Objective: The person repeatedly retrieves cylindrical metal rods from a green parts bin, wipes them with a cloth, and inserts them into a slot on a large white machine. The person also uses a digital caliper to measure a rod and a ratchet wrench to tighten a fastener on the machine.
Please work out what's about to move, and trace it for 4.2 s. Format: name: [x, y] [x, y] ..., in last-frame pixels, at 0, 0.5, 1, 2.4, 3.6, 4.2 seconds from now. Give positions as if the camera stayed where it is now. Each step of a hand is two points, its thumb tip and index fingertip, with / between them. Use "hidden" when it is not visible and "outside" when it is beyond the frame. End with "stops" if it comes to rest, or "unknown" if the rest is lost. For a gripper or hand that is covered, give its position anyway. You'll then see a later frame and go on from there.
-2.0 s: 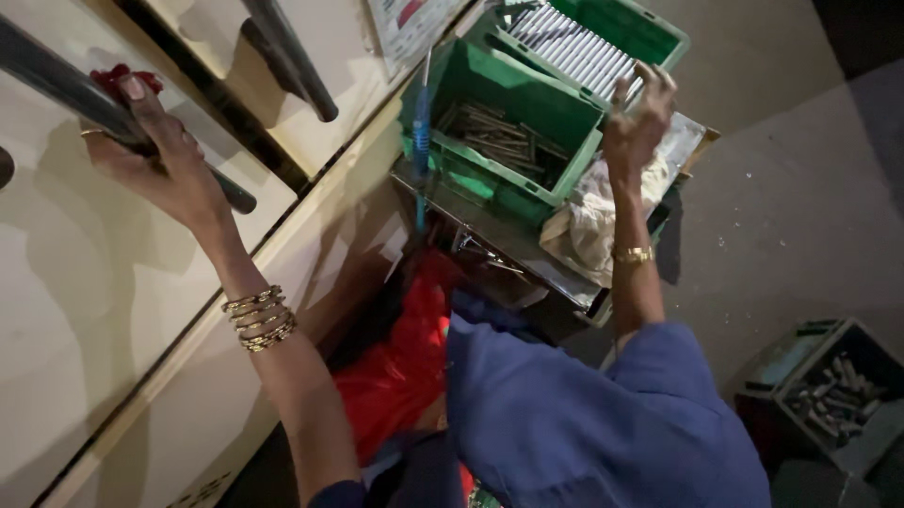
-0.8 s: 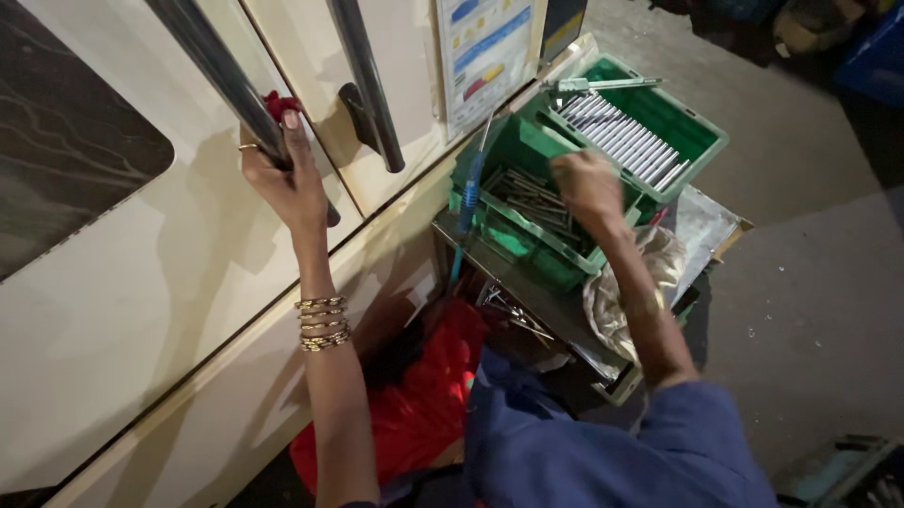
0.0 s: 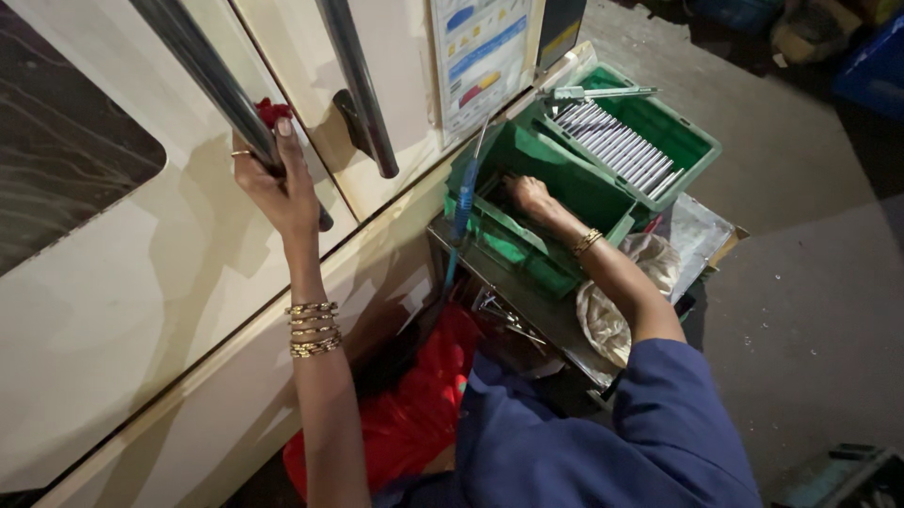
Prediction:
stained off-white cloth: [614, 308] [614, 308] [614, 308] [614, 308] [651, 266] [664, 261]
hollow cylindrical metal rod: hidden [544, 142] [539, 164] hidden hidden hidden
left hand: [280, 118]/[278, 116] [288, 120]/[287, 128] [292, 124]/[283, 118] [295, 143]/[303, 144] [294, 141]/[305, 143] [302, 141]/[309, 157]
right hand: [503, 198]/[507, 190] [544, 153]/[547, 142] [565, 149]/[565, 138] [672, 254]/[694, 253] [623, 251]/[637, 235] [625, 278]/[648, 258]

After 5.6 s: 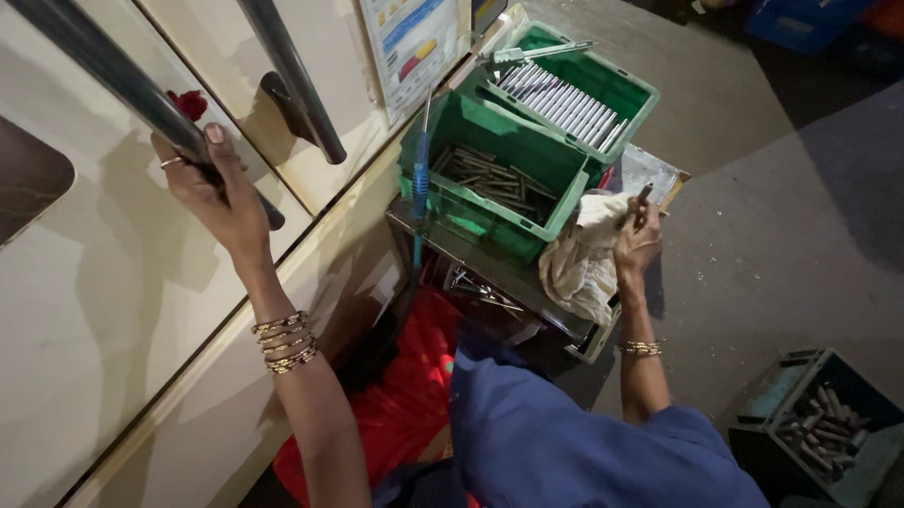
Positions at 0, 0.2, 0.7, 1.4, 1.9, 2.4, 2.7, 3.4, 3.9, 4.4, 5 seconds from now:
white sliding machine door with window and bar handle: [99, 205] [99, 205] [99, 205] [99, 205] [99, 205] [99, 205] [90, 210] outside outside outside outside
hollow cylindrical metal rod: [641, 202] [664, 183] [480, 167] [462, 160] [455, 157] [502, 170] [502, 173] [519, 172] [338, 208] outside outside
left hand: [215, 129]/[197, 120] [214, 130]/[197, 117] [205, 129]/[187, 112] [203, 127]/[190, 115] [208, 123]/[198, 113] [208, 100]/[226, 110] [194, 103]/[216, 124] outside/[1, 238] outside outside outside
right hand: [636, 205]/[634, 202] [646, 188]/[640, 177] [480, 170]/[488, 157] [478, 144]/[464, 149] [494, 140]/[479, 147] [495, 163]/[502, 167] [496, 163]/[504, 165] [511, 157]/[513, 161] [342, 205]/[340, 204] outside outside

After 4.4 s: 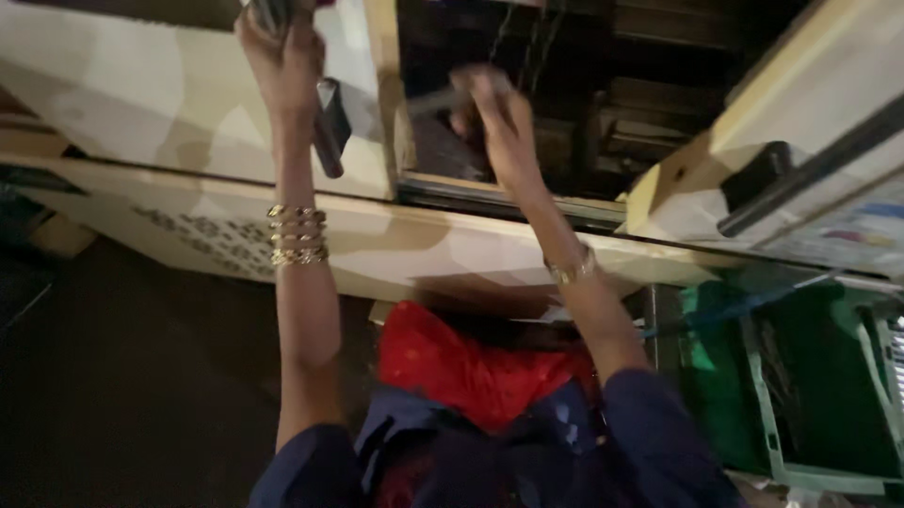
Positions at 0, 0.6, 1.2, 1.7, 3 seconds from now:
white sliding machine door with window and bar handle: [191, 78] [195, 50] [202, 24] [203, 33] [186, 36]
hollow cylindrical metal rod: [449, 99] outside outside outside outside
left hand: [304, 1]/[296, 21] outside outside outside outside
right hand: [483, 89]/[458, 88] outside outside outside outside

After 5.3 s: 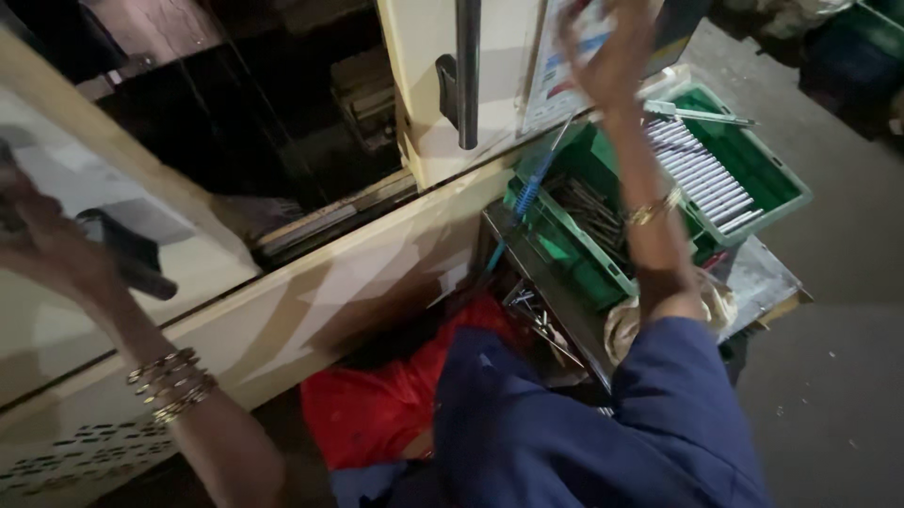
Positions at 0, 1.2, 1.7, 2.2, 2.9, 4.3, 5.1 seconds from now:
white sliding machine door with window and bar handle: [56, 289] [273, 112] stops
stained off-white cloth: [664, 310] [664, 310] [664, 310] [672, 312] [687, 310] [682, 319] [682, 319]
hollow cylindrical metal rod: hidden hidden [338, 126] [411, 291] [450, 234] [597, 166] [601, 200]
left hand: [38, 176]/[23, 190] [381, 47]/[327, 30] [380, 136]/[305, 131] [412, 278]/[415, 274] [457, 229]/[465, 211] [370, 190]/[338, 160] [398, 22]/[402, 60]
right hand: [562, 28]/[580, 14] [569, 168]/[577, 164] [604, 190]/[622, 174] [655, 301]/[664, 289] [686, 272]/[705, 269] [584, 158]/[590, 161] [587, 190]/[591, 208]

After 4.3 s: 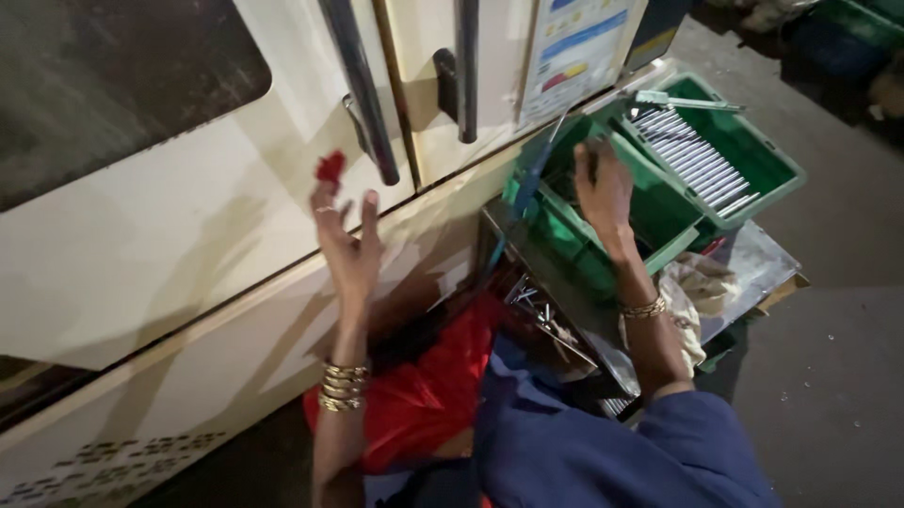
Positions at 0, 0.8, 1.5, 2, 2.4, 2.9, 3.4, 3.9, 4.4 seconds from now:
hollow cylindrical metal rod: [592, 158] [596, 190] stops
left hand: [369, 196]/[335, 168] [390, 26]/[394, 64] [391, 31]/[400, 63] stops
right hand: [579, 150]/[584, 153] [581, 181]/[586, 199] stops

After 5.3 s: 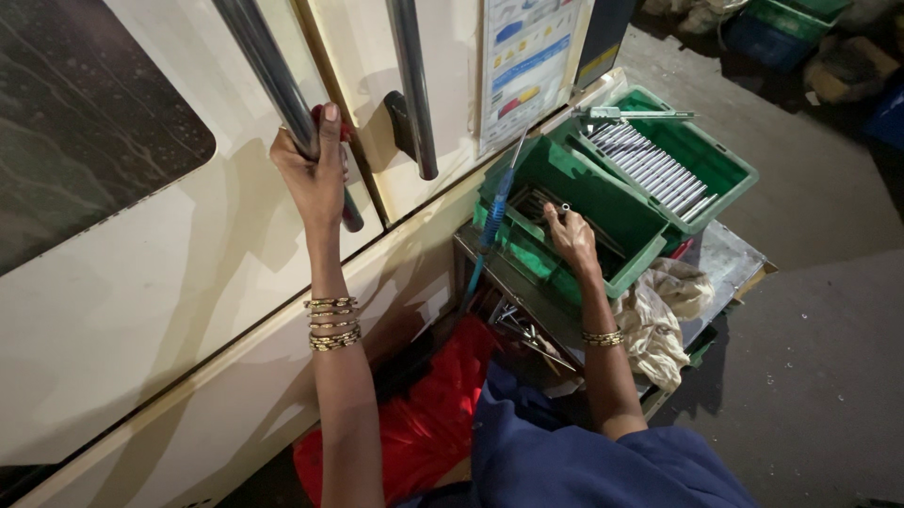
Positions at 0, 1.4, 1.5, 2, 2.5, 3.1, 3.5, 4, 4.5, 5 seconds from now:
white sliding machine door with window and bar handle: [218, 186] [203, 210] [184, 219] [66, 323] [81, 350] outside outside outside outside outside
hollow cylindrical metal rod: [564, 212] [571, 207] [570, 206] [568, 210] [579, 201] [208, 171] [126, 80] [105, 81] [100, 65] hidden
left hand: [330, 105]/[346, 130] [310, 121]/[323, 137] [295, 133]/[300, 136] [133, 219]/[154, 227] outside/[34, 345] outside outside outside outside outside
right hand: [548, 206]/[553, 219] [561, 200]/[573, 211] [561, 201]/[573, 212] [556, 205]/[568, 214] [571, 193]/[567, 193] [205, 166]/[189, 166] [92, 59]/[80, 85] [116, 48]/[94, 66] [92, 49]/[97, 60] [86, 72]/[90, 85]

